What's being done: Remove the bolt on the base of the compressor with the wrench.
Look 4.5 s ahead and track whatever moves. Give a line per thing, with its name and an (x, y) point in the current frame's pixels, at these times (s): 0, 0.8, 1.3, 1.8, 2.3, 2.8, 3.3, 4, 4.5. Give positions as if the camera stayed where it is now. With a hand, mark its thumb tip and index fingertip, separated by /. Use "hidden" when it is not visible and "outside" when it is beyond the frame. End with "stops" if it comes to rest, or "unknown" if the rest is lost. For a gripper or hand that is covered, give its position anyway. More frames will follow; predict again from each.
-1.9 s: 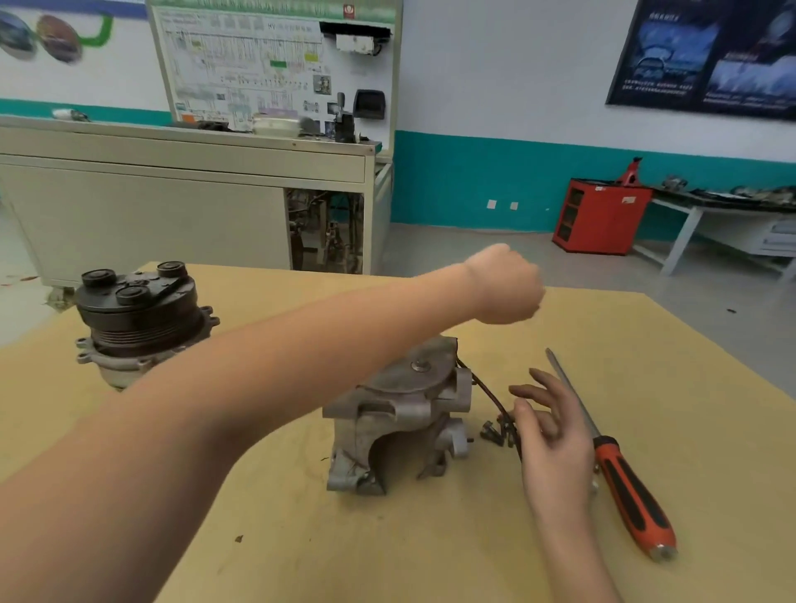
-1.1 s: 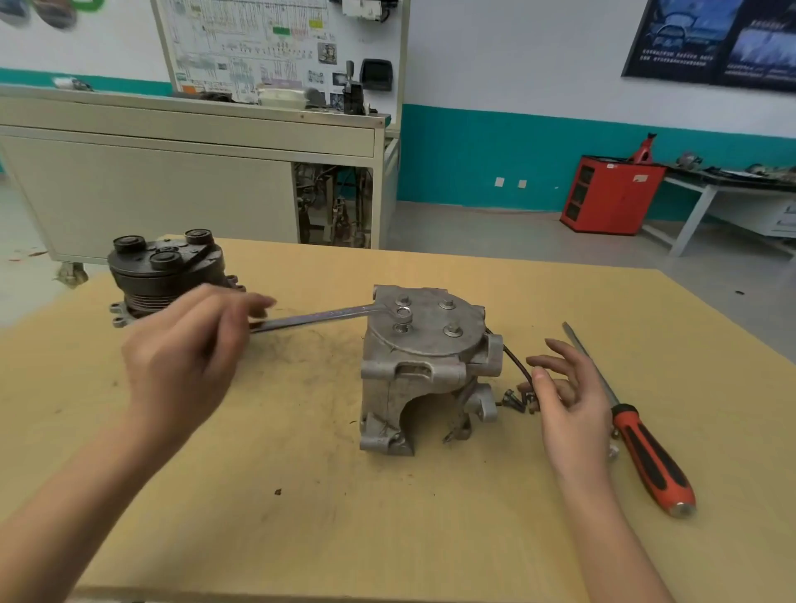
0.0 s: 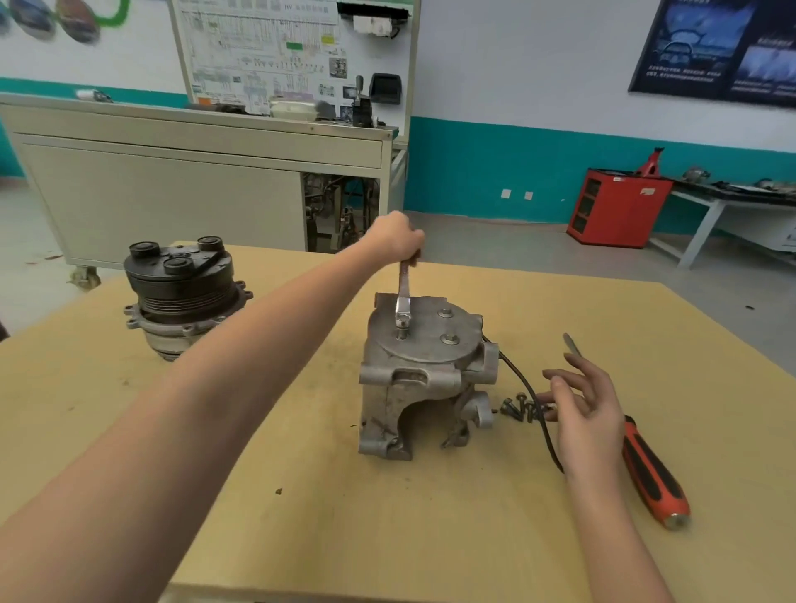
silver offset ring wrench: (404, 283) (410, 381) (380, 313) (366, 283) (324, 337) (354, 304) (370, 288) (426, 293) (473, 297)
left hand: (417, 237)/(416, 257) (484, 441)/(436, 461) (528, 267)/(515, 281) (346, 229)/(344, 257) (330, 330)/(277, 364) (625, 335)/(578, 338) (355, 233)/(345, 252) unknown

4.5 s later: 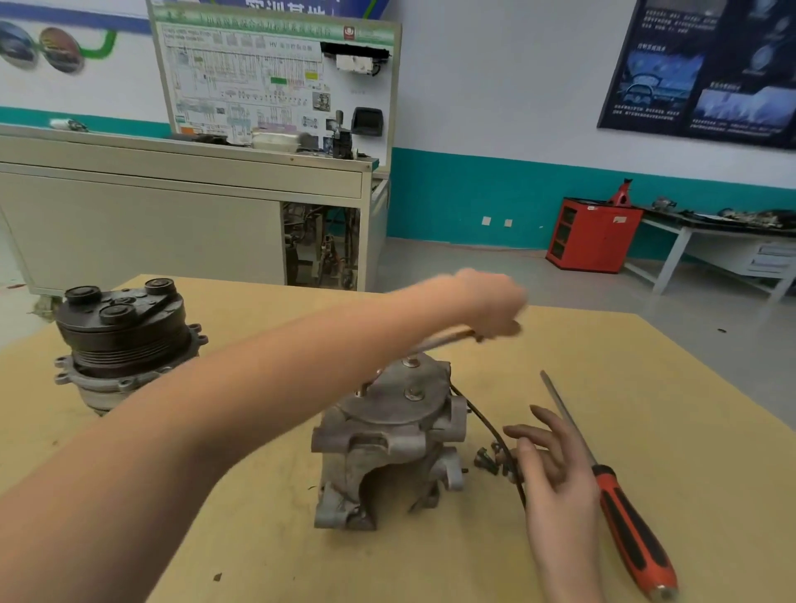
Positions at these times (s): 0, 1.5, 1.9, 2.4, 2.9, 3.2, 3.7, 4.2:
silver offset ring wrench: (443, 339) (460, 354) (323, 326) (247, 410) (393, 385) (407, 329) (281, 345) (372, 434)
left hand: (508, 321)/(483, 325) (521, 325)/(493, 329) (316, 269)/(318, 286) (194, 416)/(182, 459) (568, 452)/(530, 432) (464, 299)/(446, 313) (214, 290)/(216, 315) (483, 547)/(414, 559)
right hand: (518, 442)/(523, 410) (512, 441)/(517, 411) (512, 441)/(515, 411) (513, 442)/(516, 410) (509, 438)/(507, 432) (510, 440)/(514, 410) (501, 442)/(504, 412) (503, 441)/(506, 415)

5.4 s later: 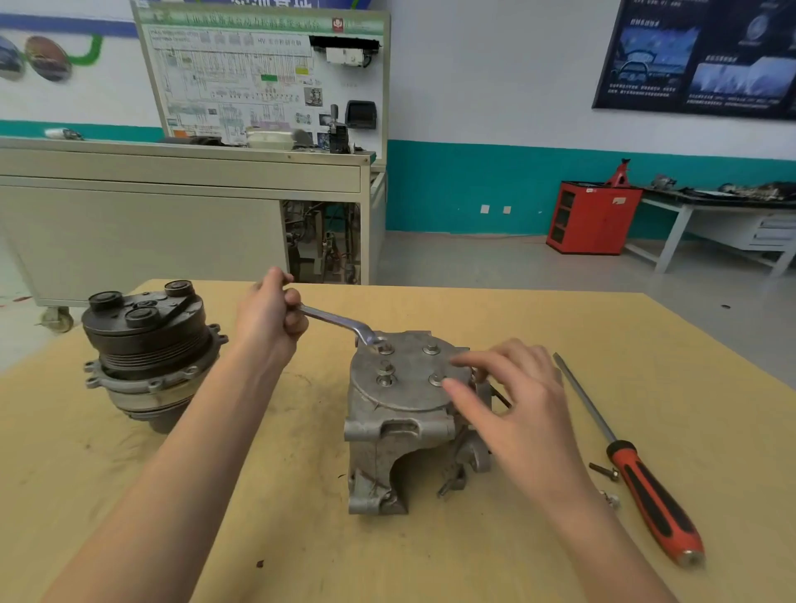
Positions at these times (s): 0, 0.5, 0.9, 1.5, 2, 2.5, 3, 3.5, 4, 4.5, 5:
silver offset ring wrench: (326, 316) (306, 315) (303, 324) (315, 312) (319, 310) (320, 312) (300, 340) (391, 362) (419, 347) (458, 319) (369, 308)
long hex-head bolt: (386, 373) (390, 372) (551, 394) hidden hidden hidden hidden hidden hidden hidden hidden
left hand: (285, 276)/(289, 280) (239, 273)/(253, 276) (242, 275)/(257, 283) (244, 253)/(266, 267) (256, 248)/(275, 263) (272, 251)/(281, 274) (203, 301)/(248, 324) (445, 403)/(397, 440) (601, 378)/(535, 379) (534, 288)/(507, 313) (358, 251)/(362, 275)
right hand: (437, 374)/(444, 359) (381, 346)/(385, 336) (554, 370)/(553, 374) (533, 419)/(537, 420) (532, 421)/(534, 418) (532, 421)/(533, 417) (532, 421)/(532, 413) (530, 421)/(529, 411) (529, 423)/(527, 409) stops

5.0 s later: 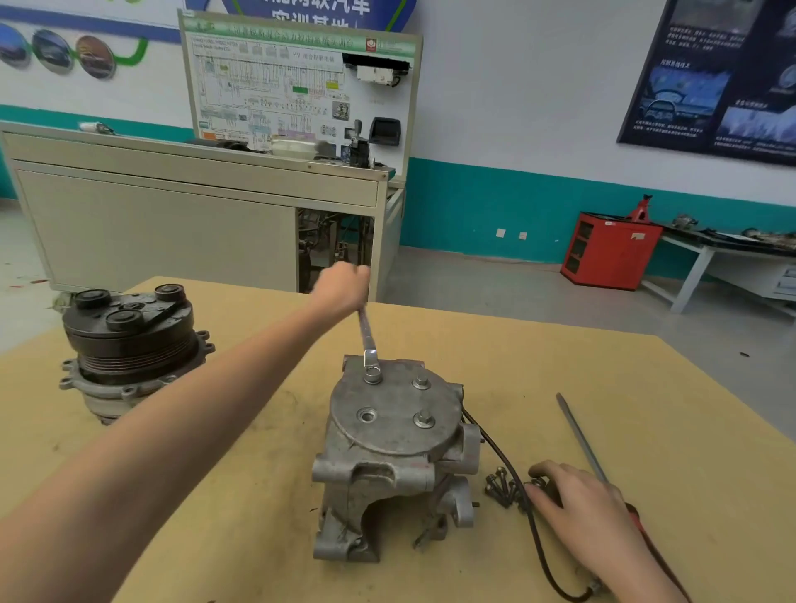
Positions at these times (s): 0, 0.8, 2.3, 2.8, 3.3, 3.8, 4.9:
silver offset ring wrench: (366, 328) (273, 367) hidden (328, 326) (277, 355) (407, 397) (350, 324)
left hand: (360, 268)/(362, 294) (192, 330)/(230, 338) (495, 312)/(469, 322) (298, 262)/(303, 285) (190, 288)/(208, 323) (587, 484)/(514, 474) (330, 270)/(326, 292)
right hand: (518, 469)/(516, 455) (516, 475)/(516, 459) (509, 478)/(507, 462) (507, 479)/(509, 464) (511, 479)/(510, 466) (519, 480)/(521, 490) (506, 478)/(505, 463)

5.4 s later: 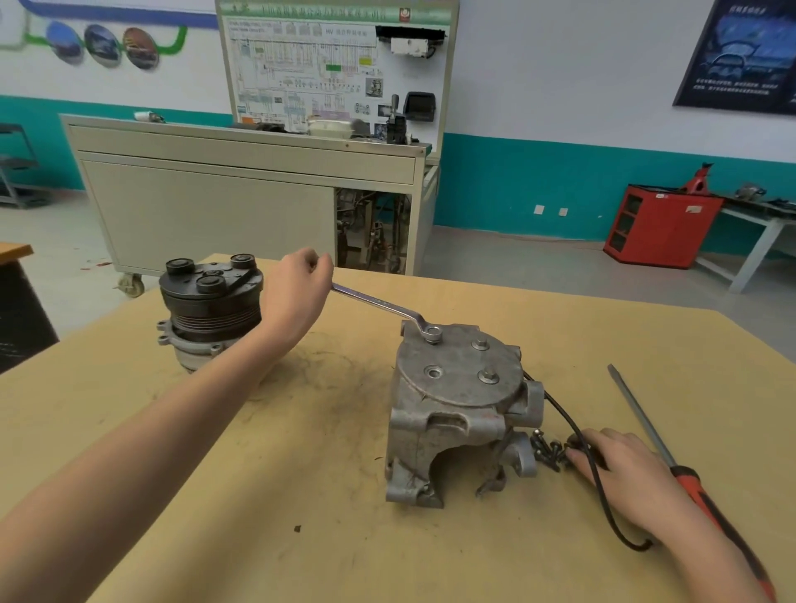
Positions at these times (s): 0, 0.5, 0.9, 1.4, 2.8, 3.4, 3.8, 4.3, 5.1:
silver offset ring wrench: (367, 298) (342, 325) (450, 368) (606, 318) (348, 320) (468, 364) (617, 336) (437, 297) (365, 299)
left hand: (319, 255)/(322, 279) (291, 290)/(275, 330) (495, 429)/(456, 453) (610, 303)/(571, 306) (299, 280)/(287, 299) (531, 436)/(496, 443) (626, 316)/(587, 314) (463, 255)/(449, 266) (342, 268)/(333, 284)

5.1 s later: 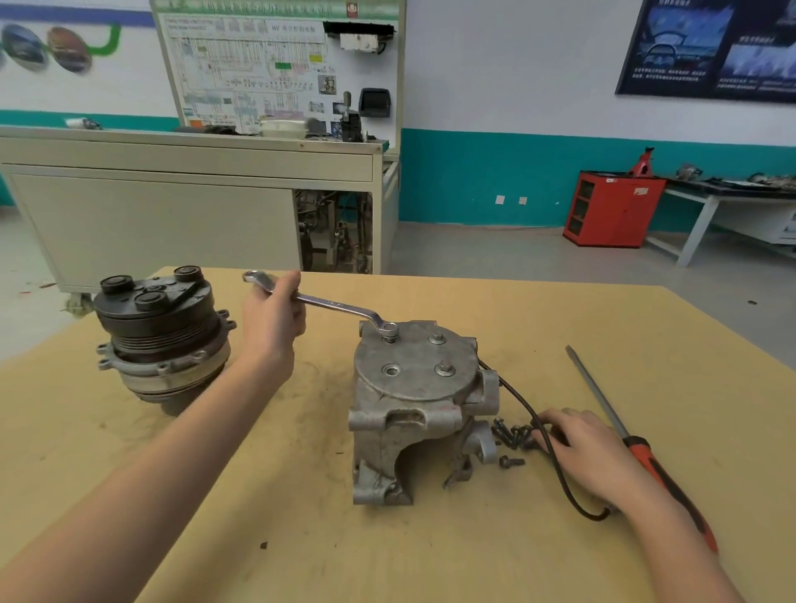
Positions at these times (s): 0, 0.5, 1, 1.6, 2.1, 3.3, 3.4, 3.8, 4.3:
silver offset ring wrench: (321, 302) (413, 373) (445, 298) (383, 291) (310, 312) (417, 291) (396, 291) (352, 291) (300, 329)
left hand: (295, 273)/(286, 290) (456, 382)/(418, 395) (487, 293)/(474, 305) (391, 267)/(381, 278) (294, 291)/(287, 315) (454, 272)/(442, 293) (419, 267)/(415, 284) (348, 266)/(348, 270) (266, 292)/(278, 320)

